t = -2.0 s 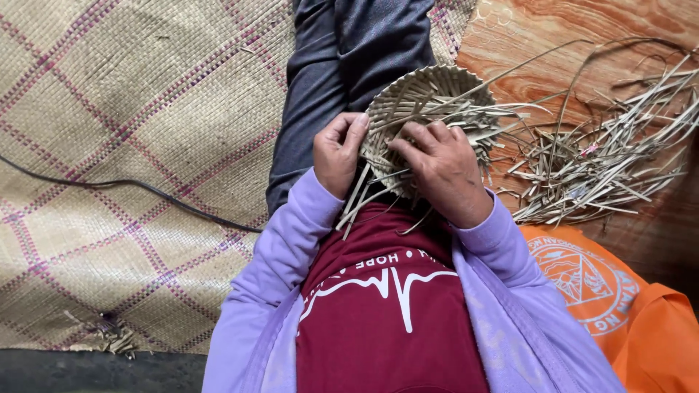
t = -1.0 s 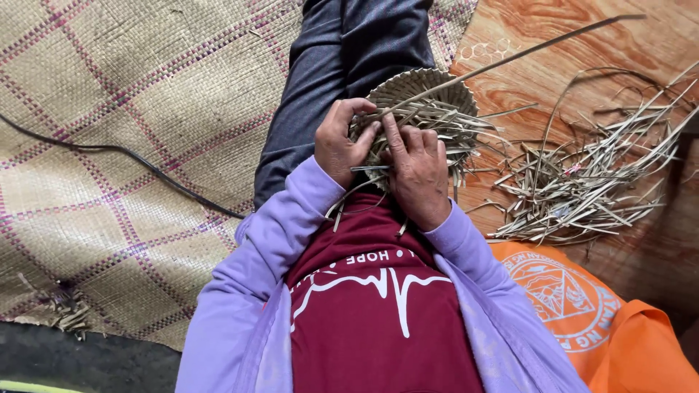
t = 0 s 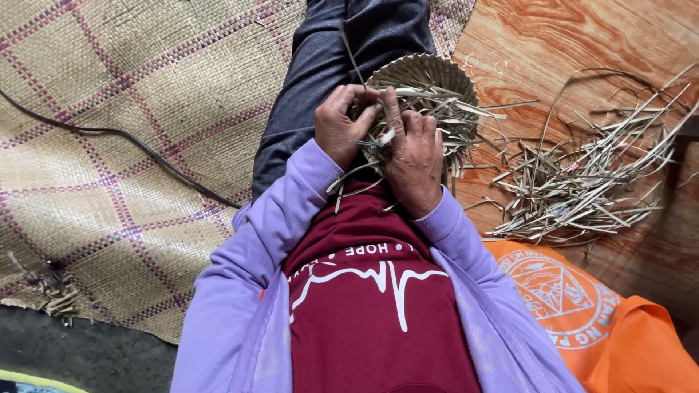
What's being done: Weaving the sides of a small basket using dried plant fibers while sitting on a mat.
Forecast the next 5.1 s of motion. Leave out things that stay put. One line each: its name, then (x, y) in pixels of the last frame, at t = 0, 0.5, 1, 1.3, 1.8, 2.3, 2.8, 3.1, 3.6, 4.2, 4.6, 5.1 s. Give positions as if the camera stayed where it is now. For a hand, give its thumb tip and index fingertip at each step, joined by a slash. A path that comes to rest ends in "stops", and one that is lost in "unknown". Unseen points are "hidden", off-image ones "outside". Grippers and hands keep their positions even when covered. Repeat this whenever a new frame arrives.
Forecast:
thin metal weaving pick: (370, 144) hidden hidden hidden hidden hidden hidden hidden hidden (411, 104) hidden hidden
left hand: (380, 106)/(378, 97) (365, 97)/(364, 79) (362, 93)/(362, 74) (352, 86)/(356, 71) (375, 104)/(370, 75) (371, 95)/(368, 78) (363, 97)/(366, 83) (361, 96)/(364, 82) (365, 98)/(367, 83) (375, 102)/(375, 87) (361, 131)/(367, 125) (358, 126)/(369, 120)
right hand: (377, 130)/(389, 90) (382, 129)/(371, 100) (379, 130)/(384, 100) (378, 130)/(385, 96) (379, 132)/(380, 97) (421, 112)/(463, 67) (374, 114)/(388, 112) (377, 123)/(374, 110) (381, 123)/(393, 106) (387, 121)/(394, 109) (375, 114)/(376, 112) (379, 111)/(374, 109)

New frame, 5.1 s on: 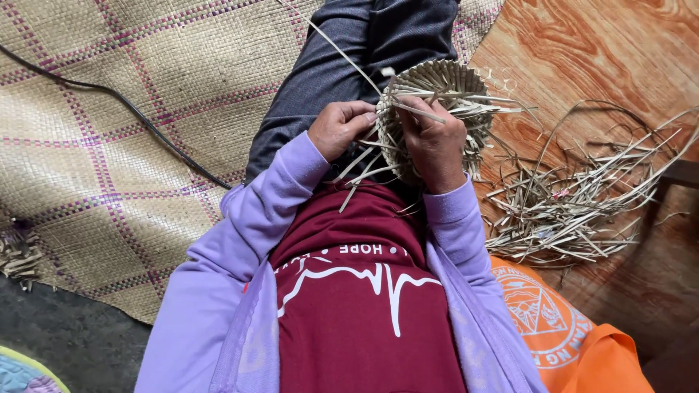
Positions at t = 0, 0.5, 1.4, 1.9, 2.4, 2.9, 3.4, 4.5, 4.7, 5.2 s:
left hand: (371, 118)/(382, 114) (383, 132)/(386, 114) (376, 130)/(379, 121) (387, 132)/(393, 133) (395, 129)/(400, 127) (385, 135)/(386, 130) (384, 129)/(385, 133) (391, 83)/(407, 86) (398, 105)/(408, 99) (401, 122)/(405, 115)
right hand: (399, 106)/(395, 103) (399, 112)/(407, 104) (400, 126)/(403, 125) (404, 129)/(414, 117) (395, 121)/(406, 118) (405, 107)/(412, 112) (411, 99)/(416, 104) (405, 133)/(409, 123) (416, 128)/(416, 120) (416, 124)/(422, 125)

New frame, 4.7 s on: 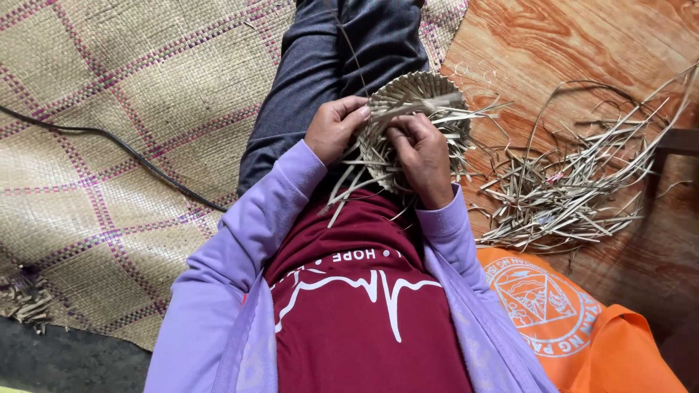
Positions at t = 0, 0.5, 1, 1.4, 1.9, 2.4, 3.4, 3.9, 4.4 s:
small round woven basket: (414, 131) (415, 128) (415, 126) (416, 127) (408, 127) (419, 130) (404, 144) stops
left hand: (368, 112)/(377, 105) (373, 128)/(376, 121) (376, 111)/(374, 121) (376, 117)/(380, 117) (362, 124)/(368, 113) (366, 125)/(375, 114) (370, 139)/(371, 109) (367, 128)/(372, 116) (369, 121)/(372, 118)
right hand: (387, 132)/(386, 125) (387, 129)/(392, 128) (376, 126)/(382, 117) (379, 133)/(389, 103) (465, 115)/(515, 91) (372, 138)/(358, 126) (383, 130)/(385, 127) (391, 120)/(390, 117) (395, 115)/(397, 118)

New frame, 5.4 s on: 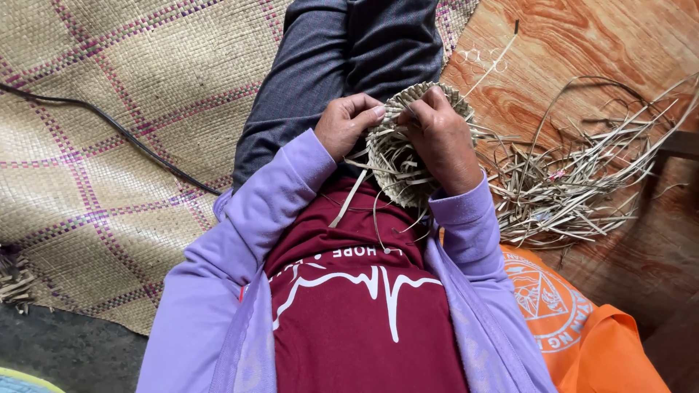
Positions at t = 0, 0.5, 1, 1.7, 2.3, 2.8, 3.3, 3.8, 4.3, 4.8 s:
left hand: (383, 110)/(386, 110) (383, 112)/(388, 108) (377, 147)/(373, 132) (371, 135)/(374, 130) (378, 148)/(378, 134) (377, 146)/(377, 130) (382, 148)/(381, 133) (380, 146)/(379, 131) (381, 144)/(379, 129) (376, 137)/(373, 110)
right hand: (407, 125)/(404, 121) (400, 123)/(411, 119) (408, 119)/(409, 115) (406, 120)/(404, 124) (401, 134)/(410, 139) (399, 131)/(396, 130) (399, 133)/(407, 132) (399, 126)/(404, 123) (400, 123)/(409, 122) (435, 93)/(425, 93)

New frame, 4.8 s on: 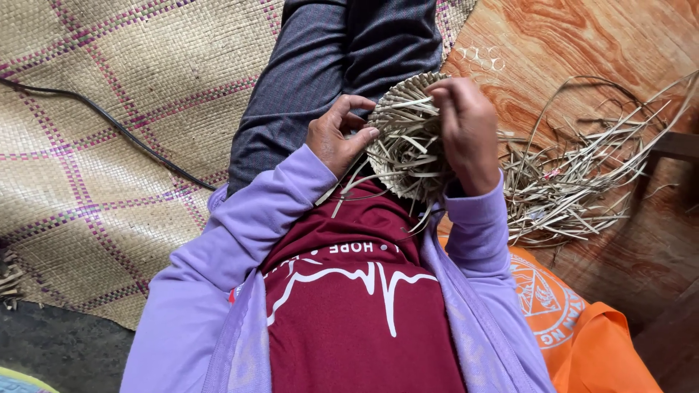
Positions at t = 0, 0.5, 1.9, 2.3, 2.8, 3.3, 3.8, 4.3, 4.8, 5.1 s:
left hand: (376, 134)/(374, 106) (388, 151)/(388, 97) (374, 123)/(374, 105) (375, 116)/(373, 106) (379, 116)/(376, 108) (375, 108)/(376, 107) (371, 99)/(376, 102) (368, 91)/(378, 101) (374, 107)/(381, 103) (384, 161)/(388, 125)
right hand: (437, 89)/(426, 89) (388, 127)/(380, 125) (413, 105)/(415, 104) (404, 117)/(418, 113) (405, 118)/(419, 118) (404, 120)/(417, 118) (404, 119)/(416, 115) (403, 117)/(414, 117) (414, 116)/(420, 112) (426, 118)/(427, 111)

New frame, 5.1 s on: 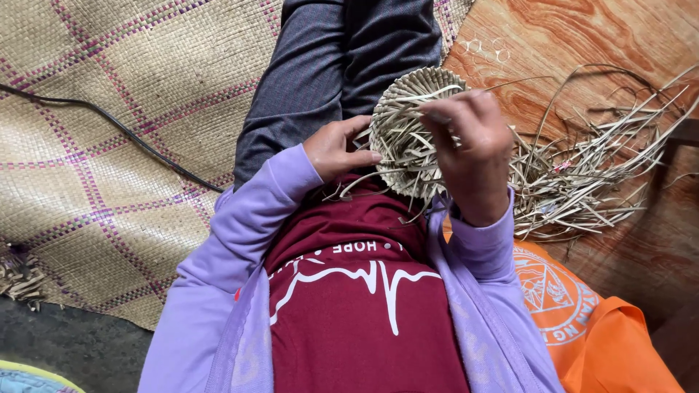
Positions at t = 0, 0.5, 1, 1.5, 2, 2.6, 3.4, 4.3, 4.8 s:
thin metal weaving pick: hidden hidden (358, 123) (377, 111) (380, 110) (375, 109) (384, 108) (375, 111) (378, 112)
left hand: (382, 158)/(386, 122) (355, 136)/(367, 112) (368, 122)/(368, 112) (364, 121)/(368, 112) (362, 118)/(369, 110) (362, 120)/(369, 112) (364, 119)/(370, 109) (355, 109)/(365, 108) (367, 110)/(368, 105)
right hand: (422, 115)/(422, 107) (395, 129)/(401, 125) (372, 136)/(367, 119) (395, 115)/(394, 116) (399, 115)/(400, 115) (386, 112)/(389, 112) (403, 110)/(406, 112) (387, 116)/(388, 111) (390, 116)/(391, 109)

